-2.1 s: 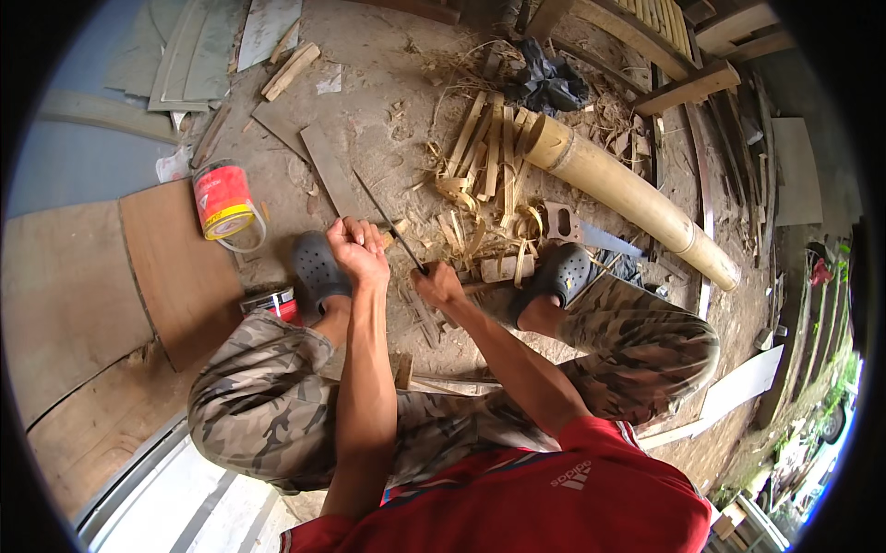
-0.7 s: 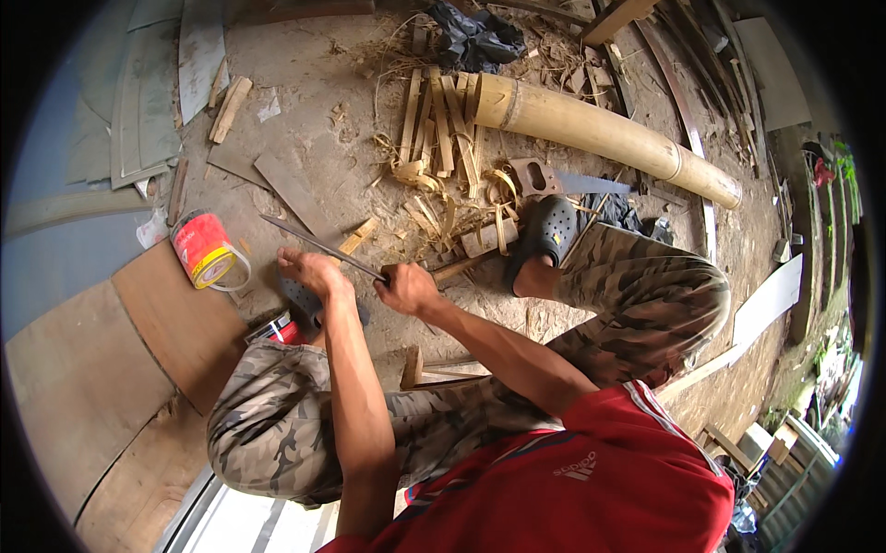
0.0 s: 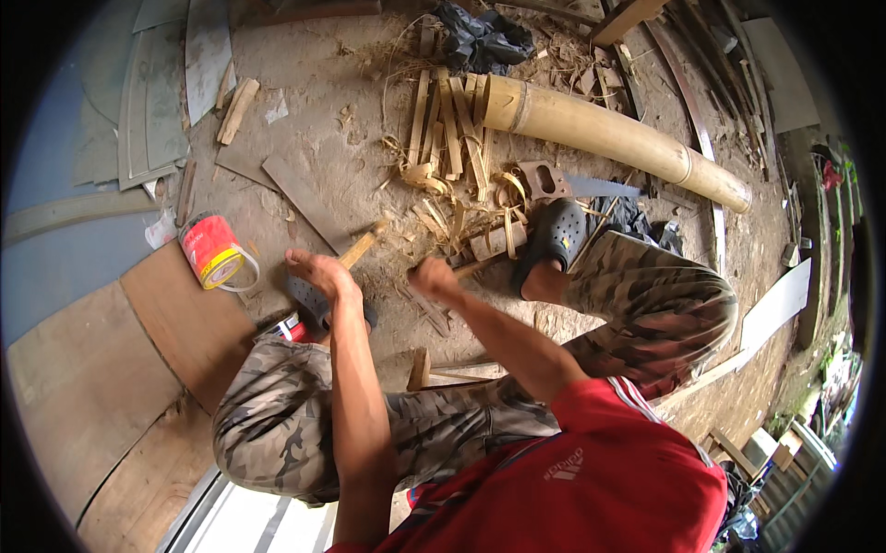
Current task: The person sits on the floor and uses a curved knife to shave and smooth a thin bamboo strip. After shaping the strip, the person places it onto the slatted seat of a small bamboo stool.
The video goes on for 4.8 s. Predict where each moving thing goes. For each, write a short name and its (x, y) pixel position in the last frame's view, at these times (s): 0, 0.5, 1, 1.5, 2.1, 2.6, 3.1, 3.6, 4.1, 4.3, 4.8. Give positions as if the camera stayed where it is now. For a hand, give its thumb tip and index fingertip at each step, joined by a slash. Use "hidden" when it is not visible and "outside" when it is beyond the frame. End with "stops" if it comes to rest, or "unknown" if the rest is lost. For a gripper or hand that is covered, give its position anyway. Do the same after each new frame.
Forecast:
curved knife: (388, 249) (360, 258) (386, 239) (359, 260) (388, 261) (342, 278) (378, 248) (355, 265) (397, 240) (351, 261) (397, 242)
right hand: (400, 285)/(406, 293) (396, 281)/(404, 290) (409, 279)/(418, 285) (403, 278)/(408, 287) (407, 287)/(416, 287) (386, 294)/(398, 296) (413, 279)/(422, 284) (407, 275)/(415, 276) (428, 269)/(446, 276) (399, 285)/(409, 295) (422, 284)/(430, 289)

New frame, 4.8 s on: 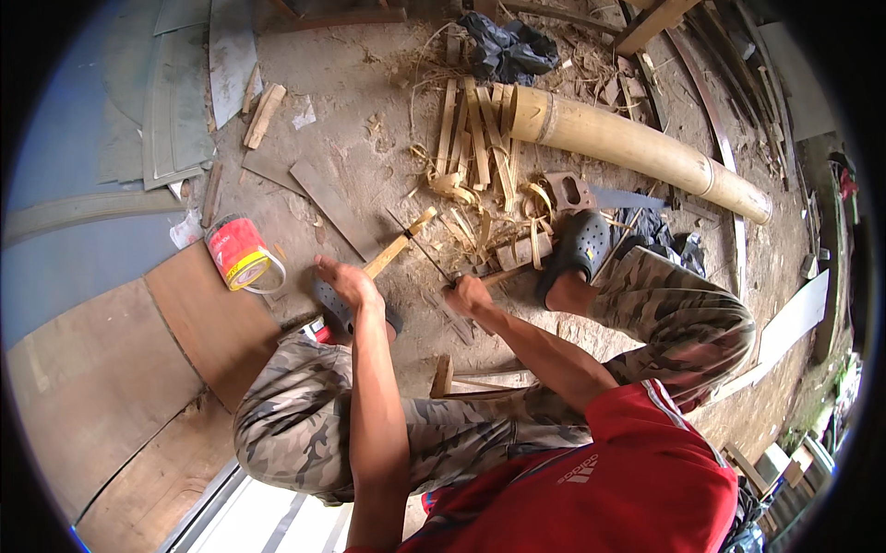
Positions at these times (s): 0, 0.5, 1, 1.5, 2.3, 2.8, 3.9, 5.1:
curved knife: (422, 250) (419, 248) (395, 251) (415, 254) (393, 239) (408, 251) (355, 285) (391, 273)
thin bamboo strip: (383, 259) (384, 261) (397, 268) (402, 268) (382, 263) (383, 264) (372, 267) (373, 274)
left hand: (315, 261)/(320, 267) (320, 253)/(322, 253) (339, 262)/(333, 266) (346, 264)/(351, 262) (324, 253)/(354, 267) (327, 259)/(354, 273) (301, 282)/(319, 293) (320, 272)/(333, 282)
right hand: (447, 293)/(454, 298) (440, 290)/(454, 296) (429, 283)/(440, 288) (440, 285)/(450, 287) (425, 273)/(438, 276) (432, 271)/(446, 269) (414, 293)/(428, 292) (435, 283)/(446, 285)

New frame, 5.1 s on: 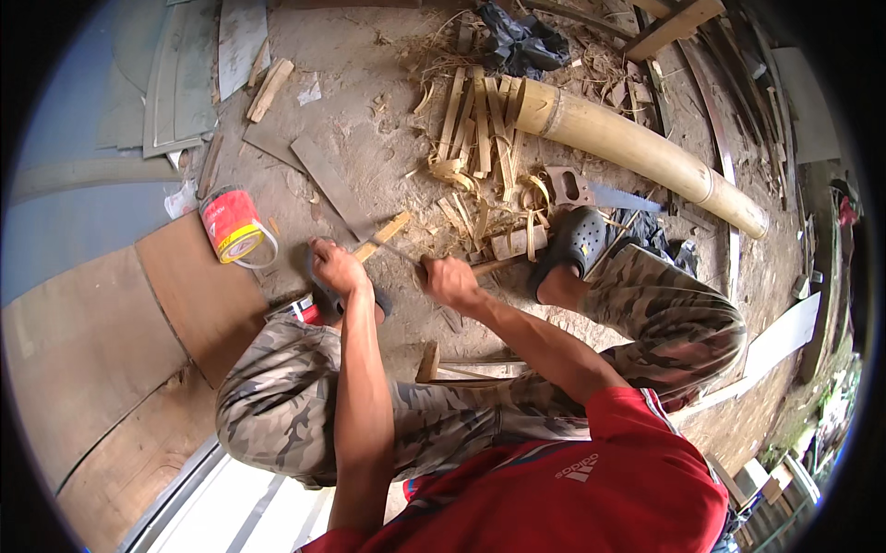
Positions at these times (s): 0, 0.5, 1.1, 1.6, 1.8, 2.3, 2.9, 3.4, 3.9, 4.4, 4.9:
curved knife: (388, 247) (420, 220) (375, 228) (351, 244) (377, 230) (395, 229) (420, 227) (385, 234) (398, 231) (435, 172) (427, 121)
thin bamboo strip: (371, 245) (375, 242) (375, 231) (369, 236) (370, 234) (373, 235) (368, 237) (368, 231) (365, 240) (397, 235) (427, 147)
left hand: (317, 237)/(329, 249) (313, 231)/(332, 241) (307, 224)/(323, 237) (300, 241)/(316, 241) (305, 242)/(318, 247) (313, 234)/(324, 235) (307, 234)/(322, 242) (309, 224)/(324, 230) (304, 235)/(321, 247) (392, 255)/(397, 248) (427, 232)/(437, 208)
right hand: (432, 262)/(442, 265) (451, 252)/(462, 252) (414, 263)/(422, 266) (402, 270)/(408, 270) (412, 267)/(418, 266) (417, 262)/(422, 264) (435, 256)/(440, 258) (432, 261)/(436, 266) (428, 271)/(433, 272) (471, 213)/(482, 207) (513, 160)/(523, 151)

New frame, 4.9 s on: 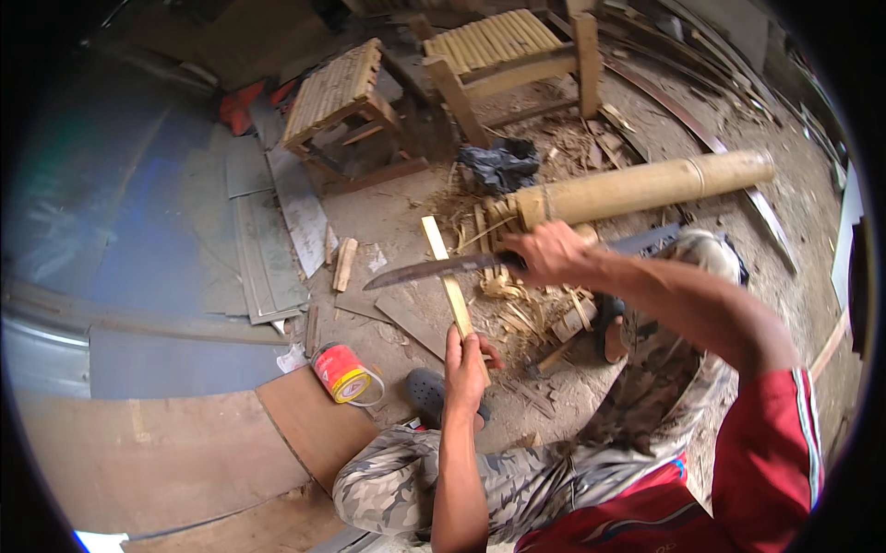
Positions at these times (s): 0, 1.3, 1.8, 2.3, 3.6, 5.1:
curved knife: (443, 267) (427, 332) (441, 300) (440, 282) (452, 269) (445, 362)
thin bamboo strip: (450, 283) (456, 257) (460, 267) (460, 266) (477, 271) (459, 295)
left hand: (469, 338)/(473, 321) (486, 321)/(490, 314) (484, 330)/(491, 328) (484, 323)/(490, 317) (490, 337)/(487, 322) (453, 329)/(486, 334)
right hand: (507, 267)/(514, 257) (502, 279)/(508, 279) (513, 275)/(513, 272) (505, 271)/(511, 271) (522, 250)/(526, 250) (529, 332)/(531, 319)

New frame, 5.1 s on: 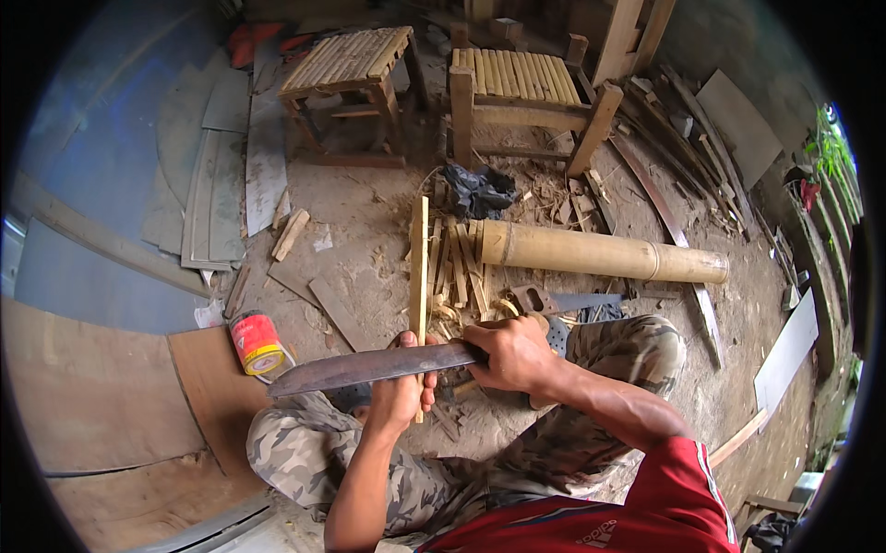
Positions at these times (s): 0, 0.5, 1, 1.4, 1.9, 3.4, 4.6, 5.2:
curved knife: (385, 364) (387, 380) (408, 321) (399, 305) (432, 299) (514, 188) (451, 254) (386, 370)
thin bamboo strip: (419, 301) (421, 305) (433, 311) (426, 313) (438, 316) (415, 329) (431, 322) (427, 333)
left hand: (405, 334)/(434, 346) (411, 327)/(435, 320) (422, 335)/(443, 327) (419, 335)/(441, 325) (421, 347)/(445, 341) (405, 371)/(423, 360) (413, 362)/(431, 391) (414, 357)/(427, 384)
right hand: (474, 355)/(479, 344) (470, 367)/(475, 352) (486, 326)/(488, 314) (474, 309)/(479, 310) (495, 282)/(496, 288) (555, 236)/(558, 247) (502, 284)/(507, 291) (474, 366)/(479, 357)

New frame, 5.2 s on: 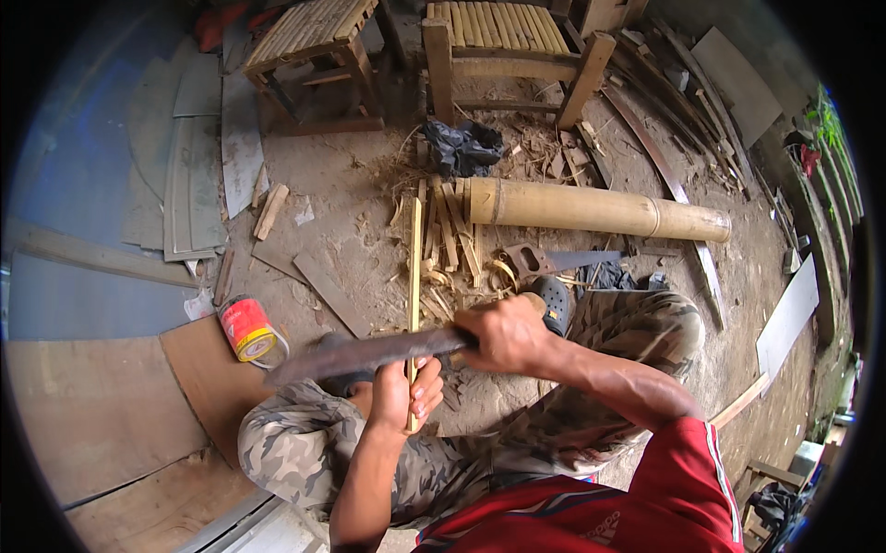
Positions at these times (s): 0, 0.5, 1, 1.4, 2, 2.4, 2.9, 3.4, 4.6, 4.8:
curved knife: (374, 350) (391, 368) (460, 186) (379, 371) (403, 269) (413, 242) (444, 187) (454, 187) (378, 331) (394, 288)
thin bamboo strip: (414, 307) (418, 303) (414, 304) (421, 300) (408, 303) (419, 297) (411, 299) (418, 306) (393, 291) (413, 303)
left hand: (402, 334)/(418, 364) (402, 335)/(424, 367) (397, 335)/(418, 372) (406, 330)/(430, 363) (398, 320)/(418, 355) (409, 318)/(422, 353) (401, 326)/(415, 358) (404, 339)/(416, 376) (385, 327)/(421, 337) (398, 332)/(434, 344)
right hand: (468, 339)/(472, 329) (470, 336)/(469, 319) (507, 240)/(514, 241) (469, 346)/(468, 335) (485, 285)/(483, 275) (489, 248)/(488, 244) (521, 222)/(522, 228) (514, 227)/(514, 237) (468, 335)/(472, 317) (481, 299)/(482, 289)

